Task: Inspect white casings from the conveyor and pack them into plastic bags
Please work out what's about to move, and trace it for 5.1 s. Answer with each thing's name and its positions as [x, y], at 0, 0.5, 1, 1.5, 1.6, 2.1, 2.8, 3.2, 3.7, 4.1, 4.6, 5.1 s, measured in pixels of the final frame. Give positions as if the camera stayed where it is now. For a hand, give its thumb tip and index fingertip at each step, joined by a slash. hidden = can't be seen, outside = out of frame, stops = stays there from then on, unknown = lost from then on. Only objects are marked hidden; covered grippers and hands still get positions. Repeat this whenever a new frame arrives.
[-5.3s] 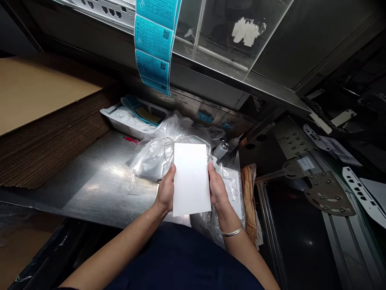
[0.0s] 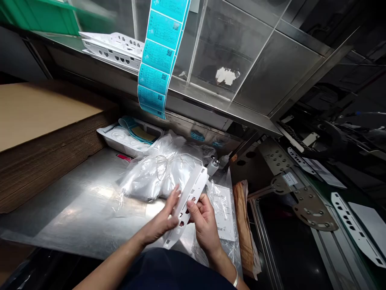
white rectangular casing: [187, 205] [151, 194] [154, 188] [153, 184] [152, 183] [149, 185] [153, 186] [152, 187] [121, 191] [91, 209] [145, 200] [153, 193]
small white wiping cloth: hidden hidden [203, 184] [187, 186] [177, 190] [168, 188] [173, 195] [175, 193] [199, 176] [187, 186] [186, 182] [186, 185]
left hand: [179, 213]/[179, 185] [128, 188]/[162, 180] [130, 183]/[168, 177] [131, 184]/[162, 172] [134, 185]/[161, 172] [131, 187]/[155, 175] [138, 188]/[156, 180] [134, 189]/[157, 178] [95, 193]/[129, 173] [58, 217]/[90, 192] [131, 199]/[154, 189] [145, 195]/[159, 186]
right hand: [189, 202]/[188, 202] [216, 173]/[213, 173] [202, 180]/[204, 181] [188, 185]/[190, 178] [175, 193]/[176, 185] [170, 193]/[166, 185] [172, 193]/[167, 192] [171, 195]/[169, 192] [201, 178]/[202, 176] [190, 192]/[186, 187] [182, 181]/[187, 185] [185, 179]/[186, 186]

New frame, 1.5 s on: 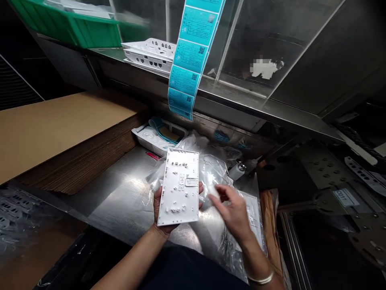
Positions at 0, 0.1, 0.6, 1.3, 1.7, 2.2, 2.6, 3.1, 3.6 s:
white rectangular casing: [180, 187] [179, 187] [177, 188] [181, 191] [180, 191] [152, 190] [127, 204] [173, 202] [179, 195]
small white wiping cloth: [214, 193] [204, 197] [194, 193] [199, 200] [201, 198] [223, 180] [210, 189] [210, 186] [211, 190]
left hand: [161, 186]/[188, 175] [163, 186]/[188, 176] [161, 188]/[183, 179] [167, 191]/[185, 185] [162, 191]/[184, 182] [131, 190]/[158, 173] [104, 208]/[126, 187] [160, 200]/[181, 192] [172, 197]/[185, 189]
right hand: [215, 192]/[217, 184] [202, 199]/[203, 191] [196, 198]/[192, 189] [198, 198]/[192, 196] [197, 201]/[194, 197] [225, 183]/[226, 180] [213, 196]/[208, 190] [206, 185]/[210, 189] [210, 183]/[211, 190]

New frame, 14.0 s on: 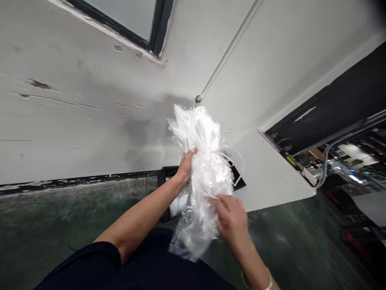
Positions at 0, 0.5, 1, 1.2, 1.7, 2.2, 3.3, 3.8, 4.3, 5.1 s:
tied bundle of clear plastic bags: [202, 173] [213, 162] [211, 159] [207, 156] [198, 147] [205, 147] hidden hidden [190, 163] [197, 178]
right hand: [217, 209]/[212, 193] [242, 198]/[228, 194] [238, 165]/[234, 158] [208, 187]/[208, 173] [206, 173]/[215, 161] [231, 166]/[231, 165] unknown

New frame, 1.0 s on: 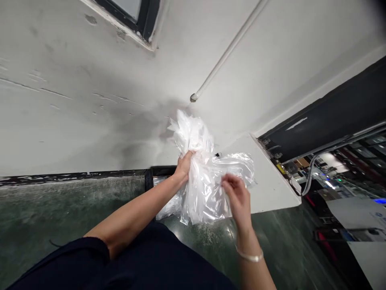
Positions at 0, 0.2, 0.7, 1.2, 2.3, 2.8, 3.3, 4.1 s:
tied bundle of clear plastic bags: [201, 171] [196, 168] [187, 156] [195, 157] hidden hidden [176, 175] [182, 195]
left hand: [195, 152]/[195, 152] [192, 153]/[193, 154] [181, 145]/[179, 142] [184, 142]/[183, 140] unknown
right hand: [232, 184]/[229, 173] [195, 210]/[196, 191] [194, 193]/[205, 178] [225, 183]/[225, 180] unknown

